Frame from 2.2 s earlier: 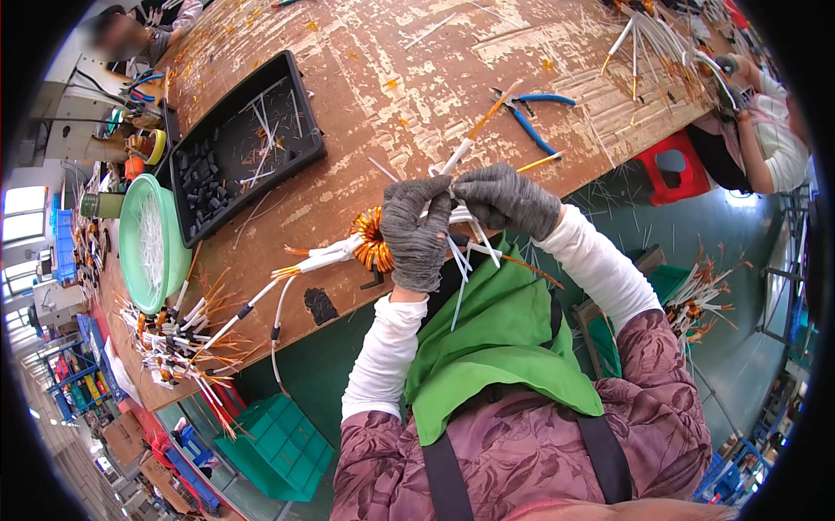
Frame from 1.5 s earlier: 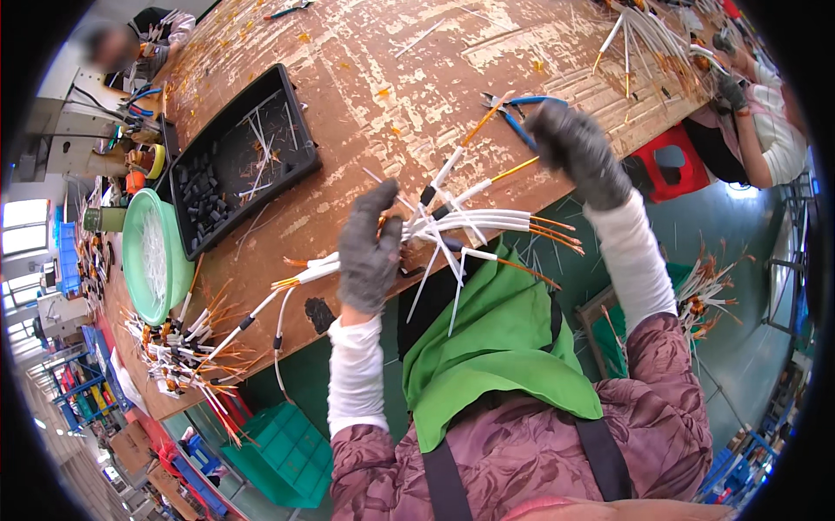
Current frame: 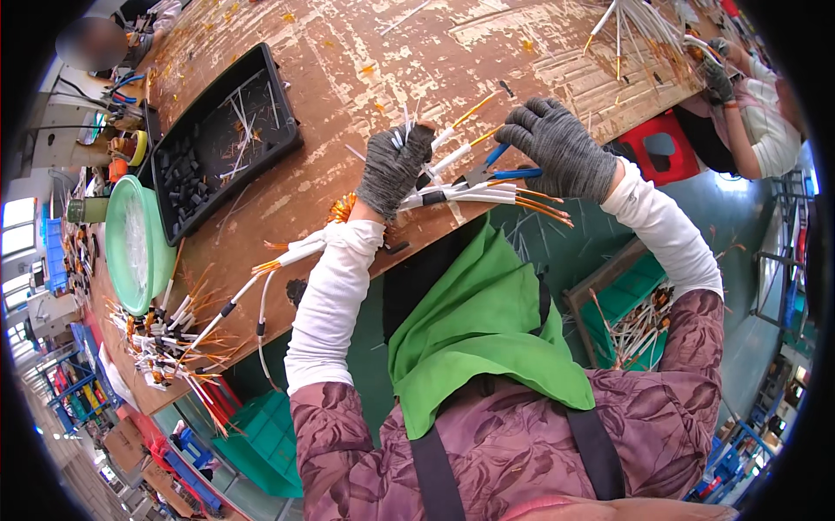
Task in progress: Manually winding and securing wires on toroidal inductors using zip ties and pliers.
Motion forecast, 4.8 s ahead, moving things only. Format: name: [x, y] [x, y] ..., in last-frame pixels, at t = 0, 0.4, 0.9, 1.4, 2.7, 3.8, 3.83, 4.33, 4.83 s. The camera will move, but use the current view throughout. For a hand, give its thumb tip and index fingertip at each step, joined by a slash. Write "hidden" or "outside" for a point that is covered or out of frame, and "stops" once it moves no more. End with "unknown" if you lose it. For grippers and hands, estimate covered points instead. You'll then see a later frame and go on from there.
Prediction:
copper toroidal inductor with white-sleeved leads: [347, 211] [346, 210] [344, 210] [383, 217] [381, 222] [374, 225] [375, 228] [357, 225] [357, 225]
blue-handled cutting pliers: [493, 169] [479, 184] [452, 182] [465, 150] [455, 140] [418, 156] [419, 156] [538, 74] [541, 95]
bunch of white zip tie tails: [404, 133] [406, 129] [392, 125] [380, 125] [386, 154] [372, 144] [374, 145] [178, 208] hidden
left hand: [434, 127]/[429, 153] [435, 126]/[429, 151] [419, 111]/[423, 145] [405, 106]/[414, 142] [353, 112]/[372, 135] [333, 110]/[355, 129] [332, 110]/[353, 130] [140, 184]/[185, 187] [219, 255]/[187, 223]
right hand: [522, 174]/[506, 133] [516, 180]/[502, 155] [488, 183]/[473, 151] [508, 151]/[483, 117] [496, 147]/[481, 115] [462, 142]/[442, 124] [462, 142]/[447, 127] [552, 88]/[551, 63] [537, 83]/[538, 66]

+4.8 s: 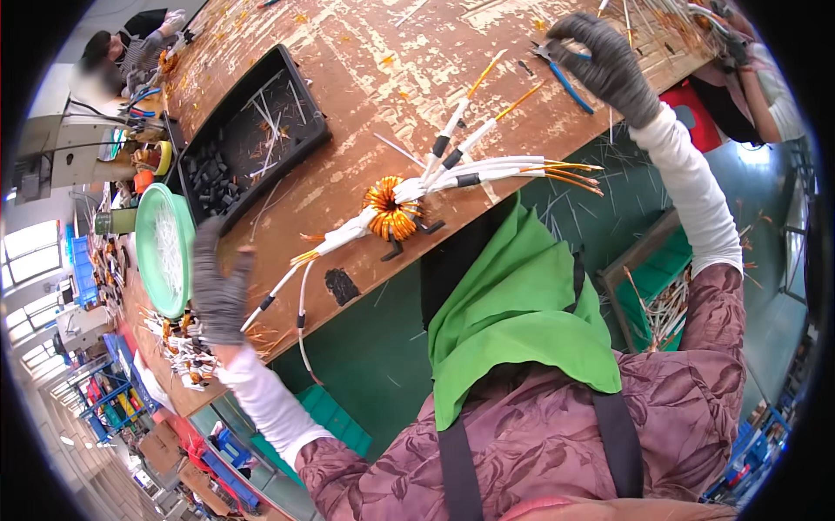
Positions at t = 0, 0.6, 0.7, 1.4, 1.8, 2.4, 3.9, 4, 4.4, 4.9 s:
copper toroidal inductor with white-sleeved leads: [393, 208] [408, 195] [406, 198] [344, 224] [373, 231] [384, 238] [406, 239] [404, 238] [415, 245] [393, 218]
short black sleeve tubes: hidden hidden hidden hidden hidden hidden hidden hidden [234, 177] [306, 130]
left hand: [254, 250]/[220, 221] [369, 238]/[366, 215] [368, 243]/[362, 220] [433, 194]/[421, 160] [462, 166]/[454, 171] [469, 169]/[465, 178] [479, 194]/[485, 175] [489, 196]/[487, 176] [499, 203]/[502, 186] [477, 200]/[477, 184]
right hand: [555, 59]/[554, 43] [505, 176]/[495, 134] [504, 175]/[496, 139] [445, 167]/[456, 155] [492, 144]/[516, 117] [293, 92]/[287, 87] [215, 140]/[219, 145] [214, 130]/[216, 137] [246, 178]/[242, 174] [271, 124]/[276, 123]

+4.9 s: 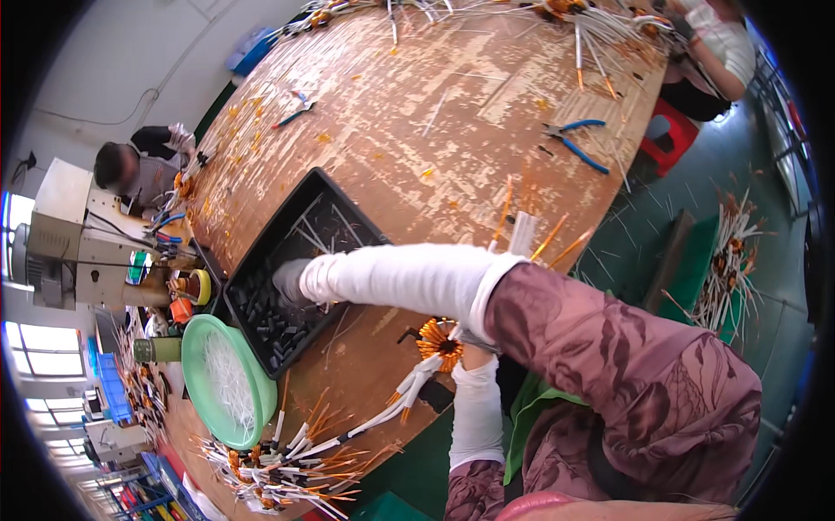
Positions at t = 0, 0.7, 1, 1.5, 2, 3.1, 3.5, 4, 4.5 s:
copper toroidal inductor with white-sleeved leads: [441, 343] [408, 364] [407, 363] [410, 366] [405, 364] [417, 370] stops
short black sleeve tubes: [336, 283] [513, 156] [500, 162] [503, 209] [501, 236] [453, 204] [435, 193] [434, 162] [440, 113]
left hand: [511, 298]/[504, 283] [462, 285]/[463, 287] [461, 285]/[463, 288] [464, 289]/[467, 290] [462, 285]/[463, 286] [456, 288]/[461, 289] stops
right hand: [284, 278]/[288, 277] [516, 137]/[513, 157] [500, 142]/[502, 164] [512, 207]/[509, 214] [505, 224]/[506, 238] [507, 300]/[506, 306] [438, 187]/[433, 193] [466, 157]/[448, 157] [455, 112]/[441, 115]

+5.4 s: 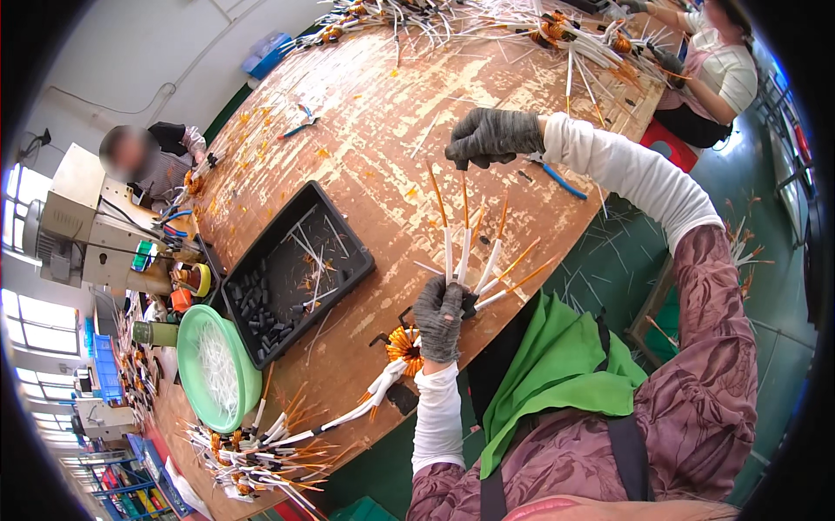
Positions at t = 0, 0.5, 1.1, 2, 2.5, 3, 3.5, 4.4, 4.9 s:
copper toroidal inductor with white-sleeved leads: [406, 349] [406, 349] [414, 348] [430, 347] [405, 346] [406, 350] [394, 353] [411, 353] [407, 345]
short black sleeve tubes: [461, 164] [463, 221] [470, 225] [466, 224] [468, 225] [450, 282] [436, 267] [452, 133] [451, 165]
left hand: [456, 284]/[462, 283] [454, 284]/[459, 285] [236, 272]/[296, 268] [430, 273]/[433, 271] [438, 275]/[448, 277] [433, 277]/[441, 279] [430, 283]/[432, 285] [453, 289]/[450, 289] [458, 280]/[456, 283]
right hand: [452, 154]/[467, 168] [462, 214]/[467, 221] [470, 214]/[474, 225] [467, 232]/[463, 229] [468, 221]/[474, 227] [450, 278]/[456, 281] [441, 246]/[456, 254] [460, 114]/[454, 134] [469, 167]/[452, 161]

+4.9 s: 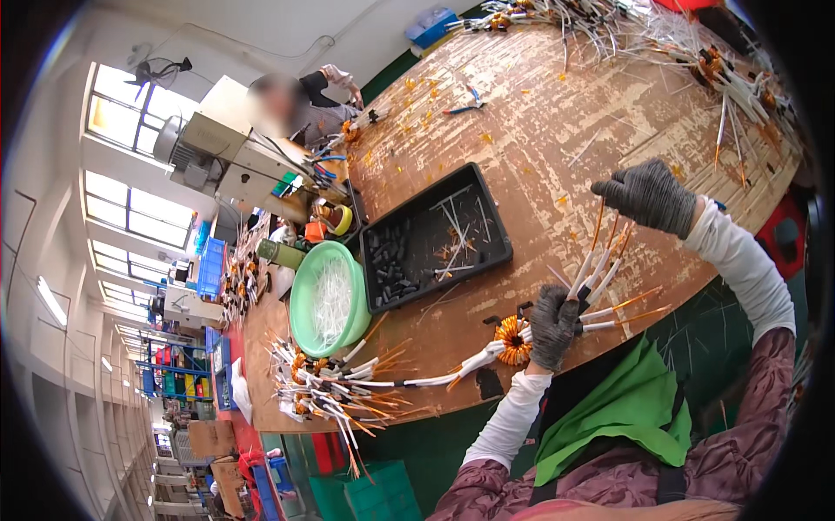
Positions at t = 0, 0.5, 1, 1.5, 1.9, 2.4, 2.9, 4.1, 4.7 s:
copper toroidal inductor with white-sleeved leads: [513, 340] [511, 343] [509, 343] [517, 343] [521, 341] [520, 342] [518, 343] [521, 342] [541, 337]
short black sleeve tubes: [600, 190] hidden hidden hidden hidden hidden hidden [678, 225] [684, 218]
left hand: [577, 298]/[575, 300] [577, 298]/[577, 301] [598, 286]/[580, 258] [635, 244]/[628, 219] [629, 237]/[629, 218] [633, 238]/[635, 217] [633, 239]/[636, 219] [640, 244]/[645, 228] [644, 248]/[650, 230]
right hand: [616, 197]/[602, 187] [636, 208]/[638, 197] [636, 214]/[638, 204] [642, 220]/[644, 209] [641, 222]/[642, 211] [677, 176]/[672, 175] [679, 196]/[670, 191] [690, 212]/[681, 208] [691, 210]/[684, 218]

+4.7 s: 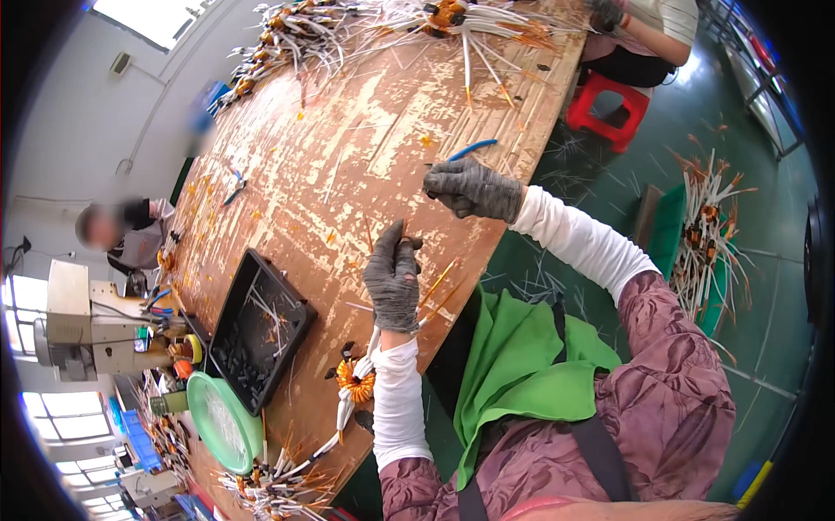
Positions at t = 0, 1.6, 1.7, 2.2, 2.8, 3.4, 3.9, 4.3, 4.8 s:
short black sleeve tubes: [432, 193] hidden hidden hidden [423, 214] [416, 220] [414, 232] [415, 250] [393, 282]
left hand: [408, 244]/[406, 224] [423, 244]/[416, 221] [424, 244]/[416, 221] [424, 245]/[420, 224] [415, 247]/[413, 229] [421, 247]/[419, 228] [423, 249]/[419, 233] [418, 253]/[408, 228] [403, 286]/[385, 259]
right hand: [433, 181]/[434, 191] [419, 200]/[425, 204] [419, 200]/[426, 204] [422, 204]/[429, 208] [422, 203]/[424, 208] [419, 213]/[417, 211] [425, 232]/[416, 221] [417, 244]/[410, 234] [399, 275]/[389, 268]

